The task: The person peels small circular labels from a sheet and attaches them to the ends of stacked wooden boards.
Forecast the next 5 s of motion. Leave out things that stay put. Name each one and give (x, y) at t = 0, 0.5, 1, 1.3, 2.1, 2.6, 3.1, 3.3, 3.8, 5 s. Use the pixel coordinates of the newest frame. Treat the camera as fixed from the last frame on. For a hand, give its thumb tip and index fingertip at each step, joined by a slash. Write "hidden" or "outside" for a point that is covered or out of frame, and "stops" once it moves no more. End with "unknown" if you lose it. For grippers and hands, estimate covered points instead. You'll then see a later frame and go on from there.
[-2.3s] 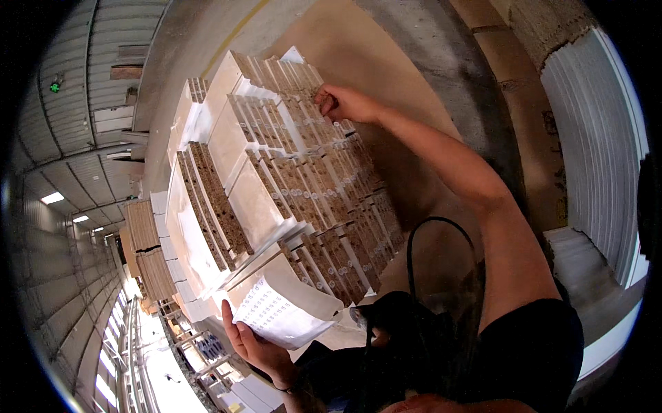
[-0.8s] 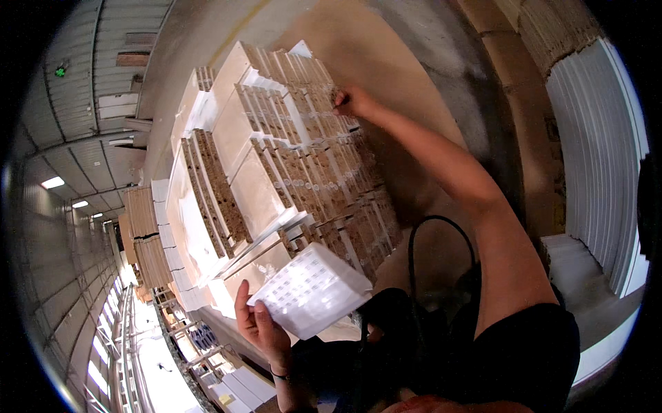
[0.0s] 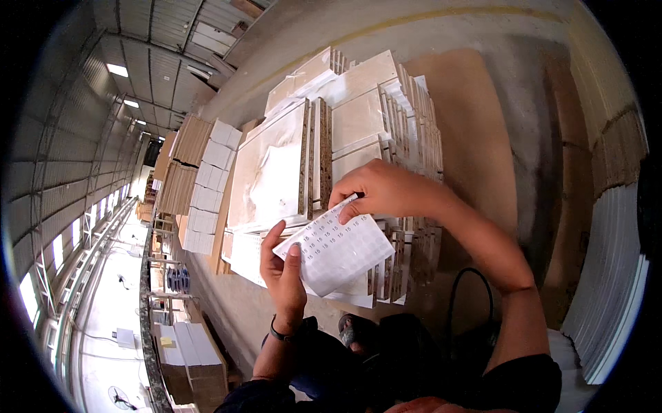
white sheet of round number labels: (335, 248) (342, 260) (340, 263) (338, 265) (332, 253) (325, 261) (323, 262) (322, 265) (318, 266) (318, 272)
left hand: (293, 245)/(284, 226) (309, 246)/(314, 230) (307, 242)/(314, 229) (304, 242)/(314, 231) (294, 242)/(307, 233) (286, 250)/(299, 240) (283, 249)/(296, 241) (282, 253)/(294, 243) (277, 255)/(289, 244) (275, 262)/(284, 248)
right hand: (346, 224)/(339, 209) (335, 222)/(319, 215) (335, 227)/(331, 222) (334, 230)/(330, 226) (450, 129)/(445, 130) (431, 153)/(430, 155) (439, 150)/(439, 150) (436, 152)/(436, 149) (439, 149)/(441, 145) (435, 158)/(435, 144)

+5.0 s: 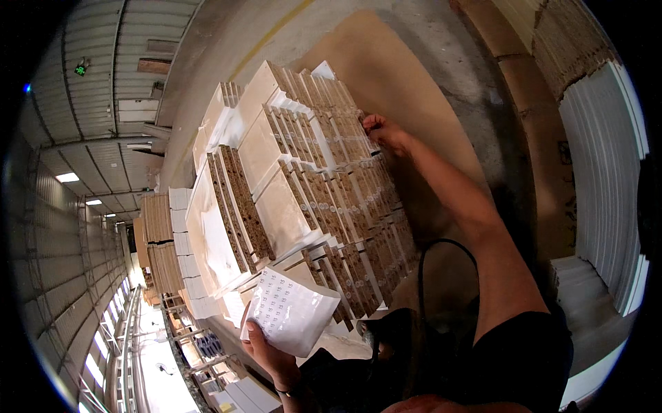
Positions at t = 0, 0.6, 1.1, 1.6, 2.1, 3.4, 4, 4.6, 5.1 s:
white sheet of round number labels: (292, 312) (294, 307) (298, 299) (297, 303) (298, 303) (291, 304) (293, 305) (295, 296) (298, 298)
left hand: (247, 322)/(253, 303) (249, 320)/(255, 299) (253, 311)/(261, 291) (253, 315)/(260, 296) (257, 315)/(264, 297) (248, 316)/(257, 297) (250, 313)/(259, 293) (255, 302)/(263, 282) (256, 303)/(264, 286)
right hand: (369, 139)/(362, 124) (370, 139)/(370, 135) (381, 140)/(369, 132) (372, 138)/(364, 139) (270, 261)/(256, 256) (370, 131)/(370, 134) (372, 132)/(372, 134) (371, 134)/(367, 129) (373, 132)/(372, 132)

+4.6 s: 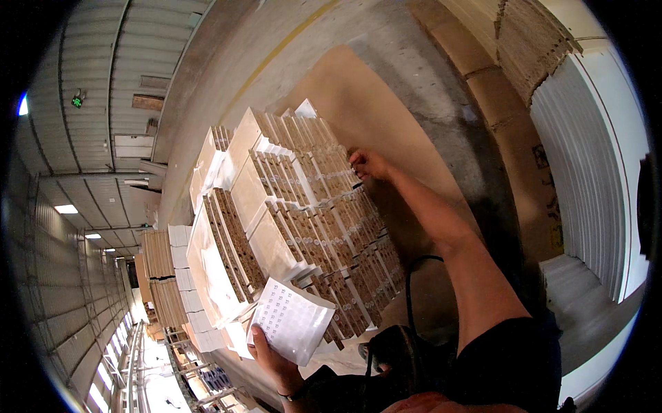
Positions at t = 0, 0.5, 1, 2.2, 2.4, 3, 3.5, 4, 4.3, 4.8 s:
white sheet of round number labels: (292, 321) (295, 323) (296, 322) (264, 326) (261, 324) (258, 321) (251, 317) (256, 330) (258, 328) (267, 340)
left hand: (255, 327)/(262, 310) (256, 329)/(263, 314) (255, 332)/(263, 314) (239, 341)/(245, 321) (240, 339)/(232, 322) (263, 335)/(236, 329) (265, 333)/(254, 329) (252, 341)/(241, 338) (242, 346)/(249, 332) (252, 344)/(253, 335)
right hand: (356, 166)/(351, 162) (358, 164)/(356, 164) (361, 155)/(360, 156) (259, 318)/(227, 302) (253, 312)/(225, 295) (261, 318)/(235, 306) (258, 317)/(249, 312) (253, 321)/(249, 311) (253, 317)/(249, 306) (254, 338)/(243, 325)

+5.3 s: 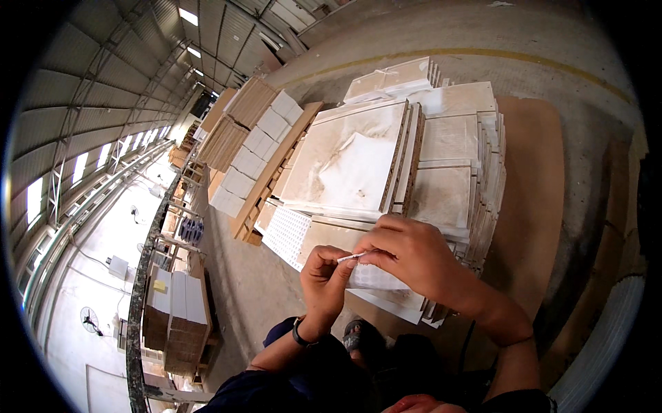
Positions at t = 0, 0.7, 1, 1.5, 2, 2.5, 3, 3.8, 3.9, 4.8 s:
white sheet of round number labels: (372, 275) (374, 280) (393, 267) (395, 257) (381, 256) (378, 257) (366, 258) (374, 251) (375, 251) (356, 270)
left hand: (350, 259)/(346, 255) (352, 259)/(355, 259) (347, 255)/(352, 253) (342, 248)/(353, 247) (339, 238)/(352, 246) (341, 238)/(351, 244) (334, 234)/(341, 237) (343, 226)/(349, 230) (344, 226)/(349, 230) (303, 247)/(316, 248)
right hand: (367, 260)/(368, 249) (372, 260)/(366, 248) (369, 255)/(367, 244) (366, 250)/(367, 245) (491, 157)/(485, 148) (502, 203)/(500, 200) (501, 199)/(500, 196) (500, 197)/(502, 192) (501, 196)/(503, 192) (498, 194)/(498, 190)

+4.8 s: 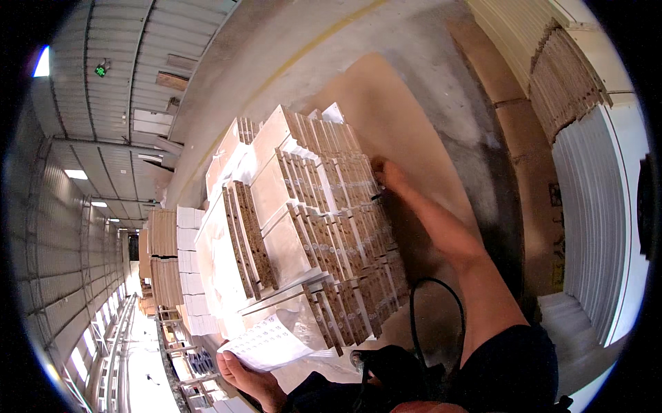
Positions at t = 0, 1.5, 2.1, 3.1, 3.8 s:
right hand: (377, 173)/(375, 168) (295, 131)/(286, 123) (292, 126)/(290, 117) (300, 135)/(288, 126) (299, 129)/(299, 124)

